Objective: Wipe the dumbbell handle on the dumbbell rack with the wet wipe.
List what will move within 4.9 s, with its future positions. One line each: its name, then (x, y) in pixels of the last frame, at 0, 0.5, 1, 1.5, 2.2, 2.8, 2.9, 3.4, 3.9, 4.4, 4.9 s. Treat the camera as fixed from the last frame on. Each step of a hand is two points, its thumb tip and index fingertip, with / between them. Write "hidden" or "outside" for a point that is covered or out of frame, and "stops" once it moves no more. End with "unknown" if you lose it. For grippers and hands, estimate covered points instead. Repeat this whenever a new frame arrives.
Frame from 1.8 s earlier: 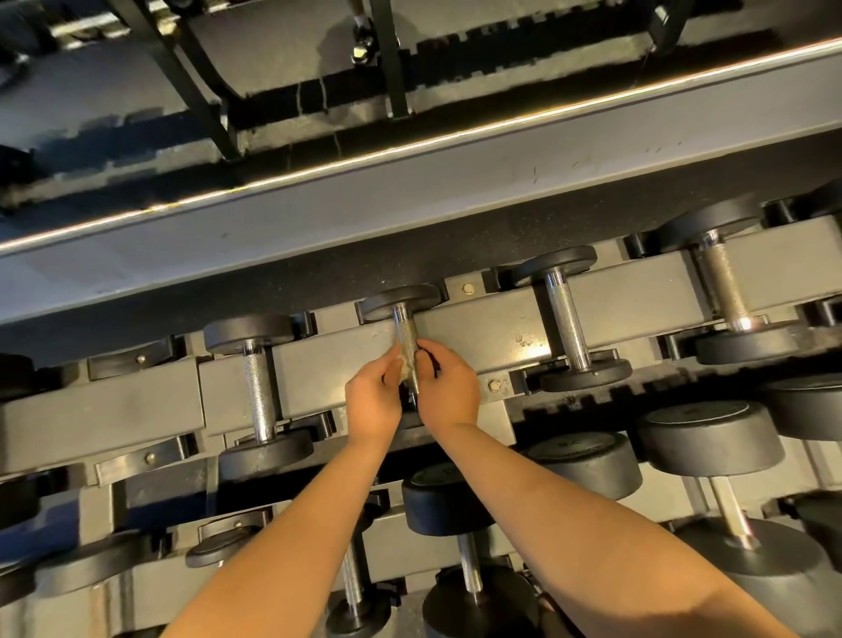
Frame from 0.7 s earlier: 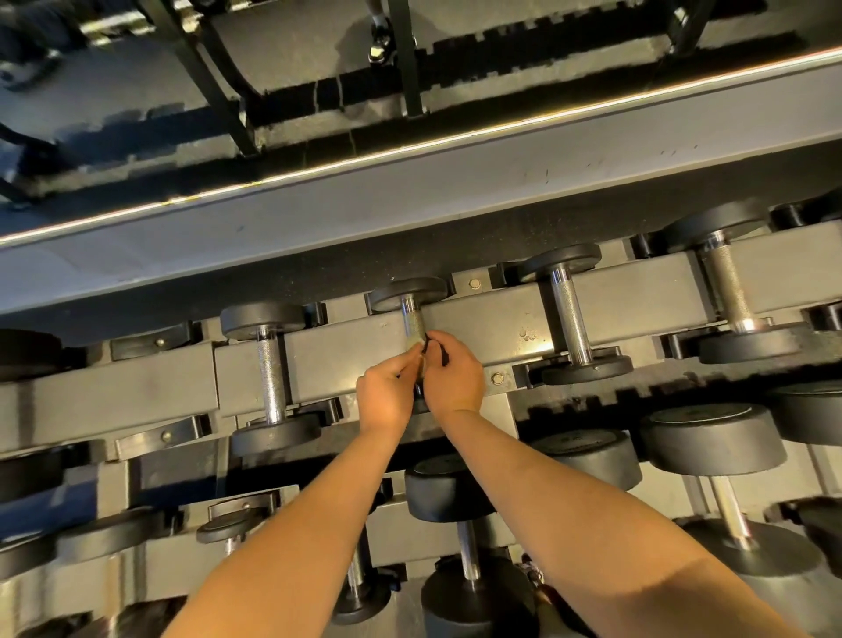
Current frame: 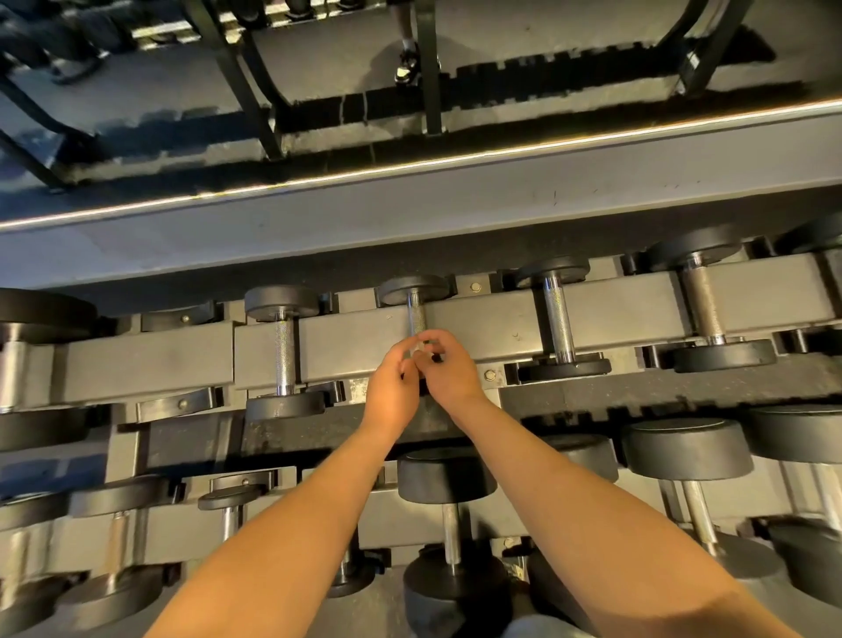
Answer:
small white wet wipe: (421, 350) (413, 301) (416, 307) (419, 313) (421, 300) (425, 329) (426, 330) (425, 343) (419, 361) (441, 348) (423, 312)
left hand: (410, 361)/(417, 338) (411, 337)/(420, 321) (405, 337)/(408, 324) (404, 336)/(409, 325) (407, 335)/(413, 323) (405, 336)/(412, 325) (406, 337)/(413, 326) (405, 367)/(419, 355) (402, 373)/(401, 358) (404, 372)/(407, 358) (406, 353)/(416, 341)
right hand: (421, 352)/(417, 336) (422, 308)/(413, 301) (425, 315)/(411, 307) (429, 326)/(420, 324) (424, 312)/(413, 301) (425, 341)/(415, 334) (427, 338)/(416, 333) (427, 357)/(415, 350) (426, 365)/(416, 361) (444, 353)/(436, 347) (427, 332)/(416, 318)

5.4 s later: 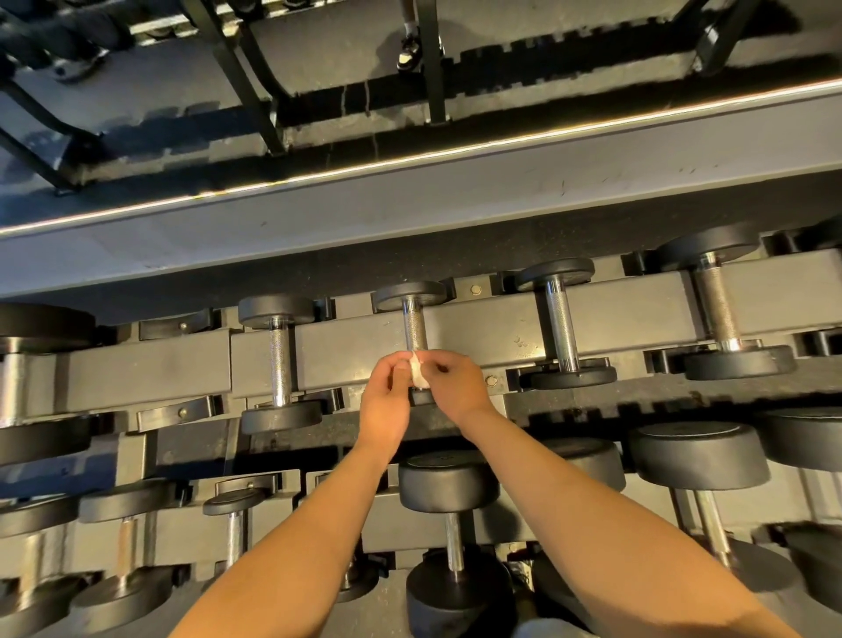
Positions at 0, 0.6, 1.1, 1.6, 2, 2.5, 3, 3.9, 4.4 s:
small white wet wipe: (418, 371) (397, 318) (411, 361) (420, 366) (442, 357) (422, 309) (422, 322) (428, 365) (429, 371)
left hand: (404, 366)/(415, 358) (398, 324)/(402, 308) (412, 373)/(419, 360) (421, 376)/(426, 368) (431, 367)/(442, 351) (401, 358)/(407, 335) (401, 355)/(406, 329) (401, 374)/(404, 355) (410, 370)/(412, 357)
right hand: (430, 364)/(417, 351) (424, 346)/(419, 328) (432, 349)/(424, 336) (439, 367)/(427, 356) (444, 364)/(446, 347) (423, 324)/(416, 308) (423, 338)/(415, 321) (425, 374)/(427, 360) (428, 374)/(428, 367)

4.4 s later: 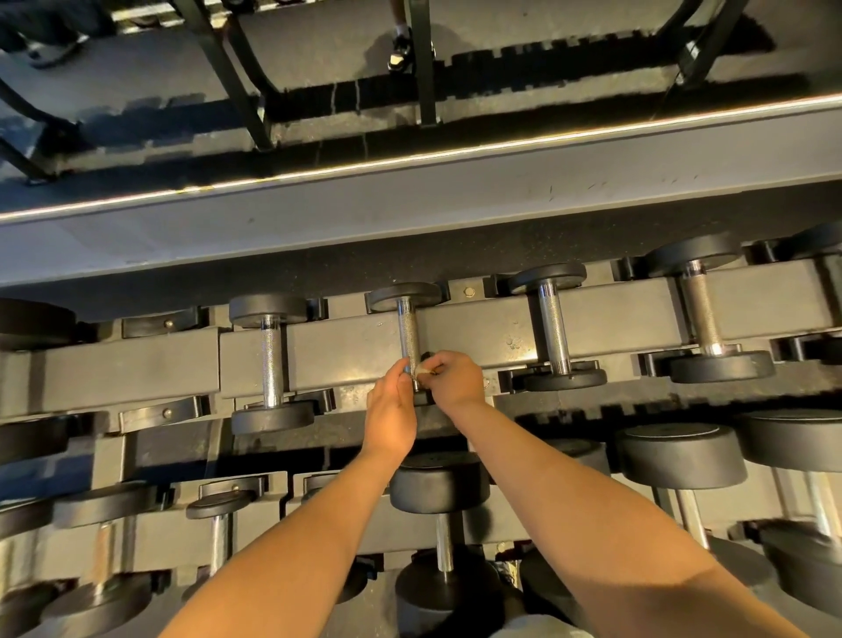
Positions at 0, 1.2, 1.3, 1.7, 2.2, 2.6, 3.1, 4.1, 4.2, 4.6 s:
small white wet wipe: (424, 372) (453, 550) (450, 560) (436, 535) (445, 526) (446, 536) (445, 540) (445, 557) (445, 571) (453, 532)
left hand: (405, 371)/(406, 358) (451, 550)/(457, 543) (441, 561)/(452, 553) (430, 531)/(432, 519) (438, 528)/(443, 519) (439, 534)/(443, 527) (437, 539)/(446, 534) (440, 563)/(446, 560) (443, 565)/(449, 560) (434, 547)/(441, 534)
right hand: (422, 375)/(422, 369) (470, 545)/(455, 541) (471, 552)/(455, 551) (455, 540)/(443, 533) (457, 546)/(450, 532) (458, 553)/(452, 537) (450, 551)/(446, 536) (456, 552)/(450, 539) (458, 556)/(453, 548) (459, 535)/(450, 521)

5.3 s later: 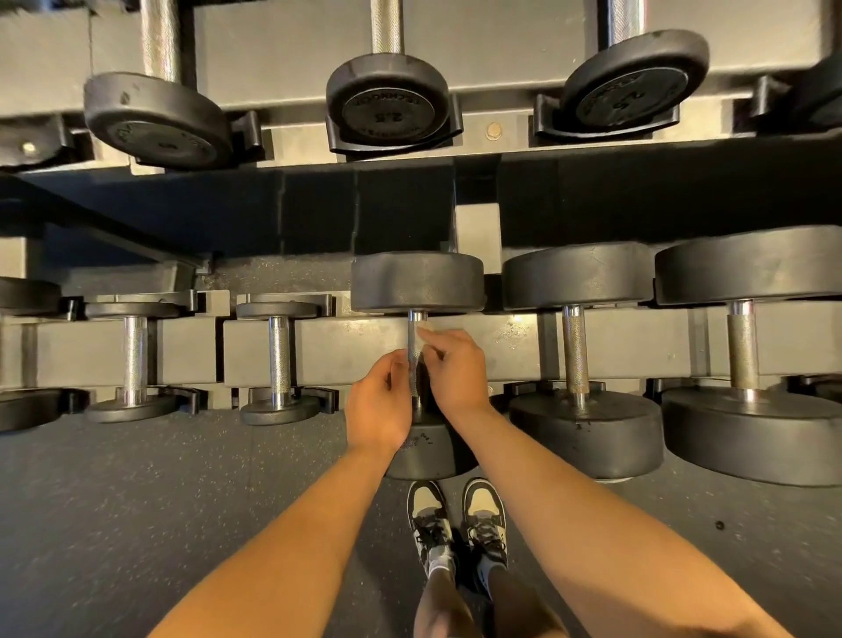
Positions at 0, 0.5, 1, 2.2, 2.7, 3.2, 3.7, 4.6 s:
small white wet wipe: (422, 329) (416, 364) (415, 345) (414, 354) (418, 322) (418, 323) (418, 391) (422, 337)
left hand: (397, 358)/(412, 352) (396, 357)/(404, 342) (394, 356)/(403, 340) (392, 358)/(399, 338) (393, 357)/(401, 339) (390, 359)/(399, 343) (399, 395)/(409, 378) (413, 339)/(421, 330)
right hand: (429, 351)/(420, 329) (427, 368)/(413, 352) (427, 352)/(416, 333) (426, 354)/(415, 339) (428, 337)/(417, 319) (429, 329)/(420, 322) (427, 398)/(416, 391) (436, 366)/(426, 354)

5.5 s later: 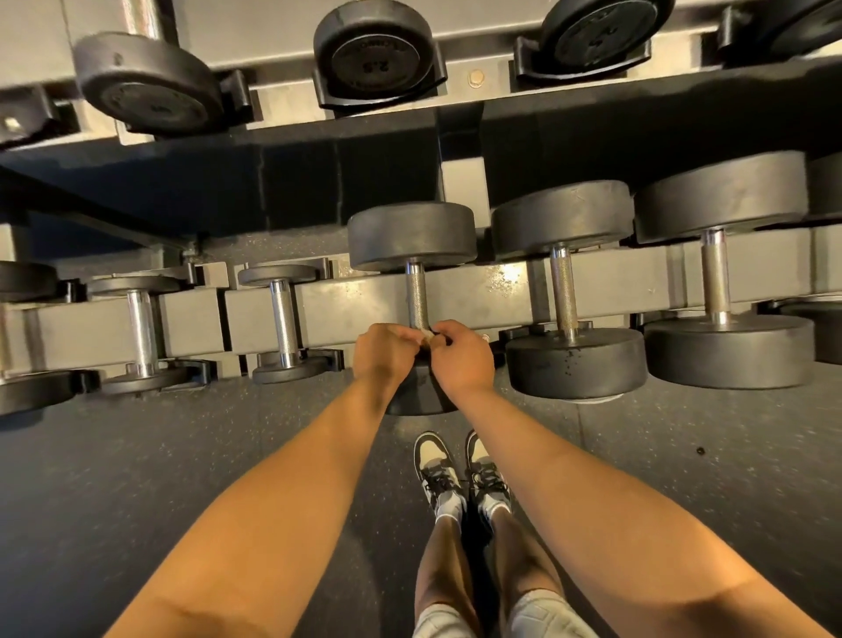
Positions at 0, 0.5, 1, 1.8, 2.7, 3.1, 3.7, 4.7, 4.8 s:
small white wet wipe: (426, 337) (462, 310) (591, 143) outside outside outside outside outside outside
left hand: (413, 336)/(424, 334) (447, 302)/(450, 300) (548, 159)/(564, 165) outside outside outside outside outside outside
right hand: (441, 335)/(432, 326) (478, 314)/(469, 298) (600, 147)/(597, 109) outside outside outside outside outside outside

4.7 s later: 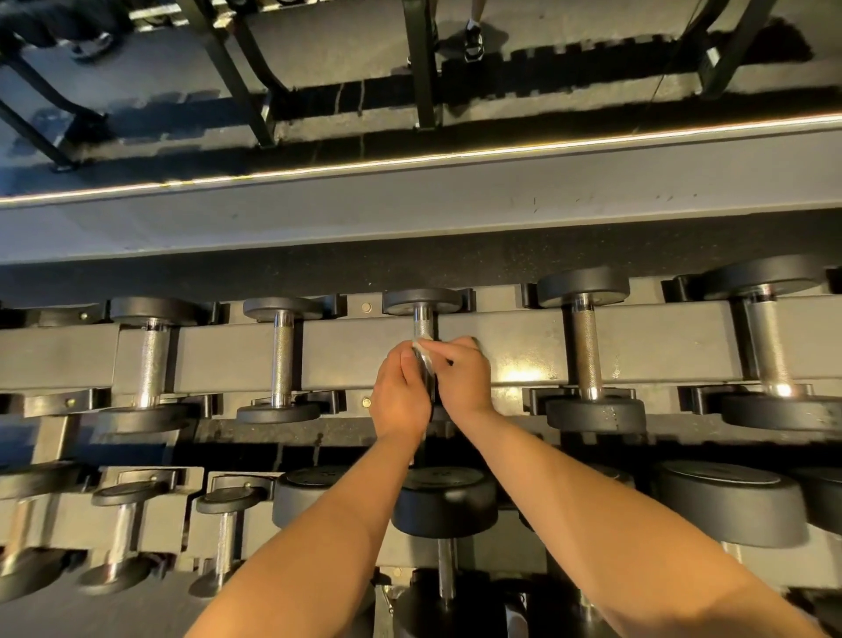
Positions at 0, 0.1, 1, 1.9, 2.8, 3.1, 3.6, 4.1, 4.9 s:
small white wet wipe: (421, 351) (424, 362) (423, 315) (426, 365) (430, 315) (426, 350) (429, 386) (422, 364) (420, 353)
left hand: (401, 351)/(418, 345) (403, 352)/(416, 343) (415, 321)/(424, 312) (420, 370)/(427, 362) (414, 370)/(420, 352) (405, 369)/(407, 351) (400, 369)/(406, 353) (405, 366)/(417, 353) (402, 367)/(417, 356)
right hand: (431, 349)/(421, 336) (432, 364)/(422, 353) (438, 356)/(432, 340) (447, 353)/(441, 343) (439, 328)/(435, 319) (434, 360)/(444, 349) (438, 390)/(426, 385) (432, 366)/(418, 360) (431, 363)/(415, 351)

